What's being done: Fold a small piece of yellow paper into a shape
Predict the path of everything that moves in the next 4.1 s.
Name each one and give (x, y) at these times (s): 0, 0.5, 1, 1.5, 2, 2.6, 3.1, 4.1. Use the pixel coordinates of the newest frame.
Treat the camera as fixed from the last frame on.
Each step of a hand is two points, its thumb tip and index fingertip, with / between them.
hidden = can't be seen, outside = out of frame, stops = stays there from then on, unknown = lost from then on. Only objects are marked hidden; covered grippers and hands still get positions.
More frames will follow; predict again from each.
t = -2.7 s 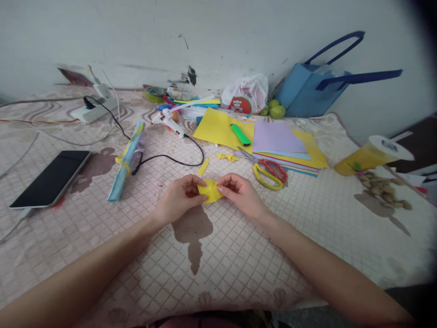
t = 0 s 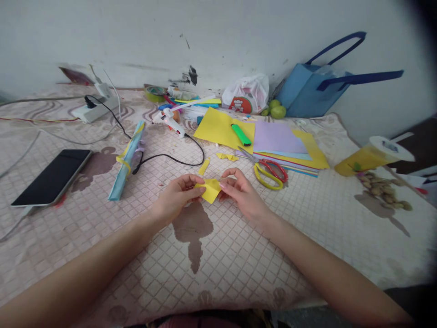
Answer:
left hand: (207, 189)/(203, 184) (207, 187)/(207, 182) (207, 189)/(207, 187) (208, 189)/(207, 188) (209, 190)/(209, 189) (209, 191)/(210, 190) (208, 189)/(208, 190) (212, 191)/(209, 196)
right hand: (219, 186)/(223, 180) (217, 189)/(221, 187) (218, 189)/(218, 189) (217, 189)/(217, 187) (216, 189)/(216, 190) (215, 190)/(214, 190) (214, 190)/(216, 190) (213, 189)/(217, 191)

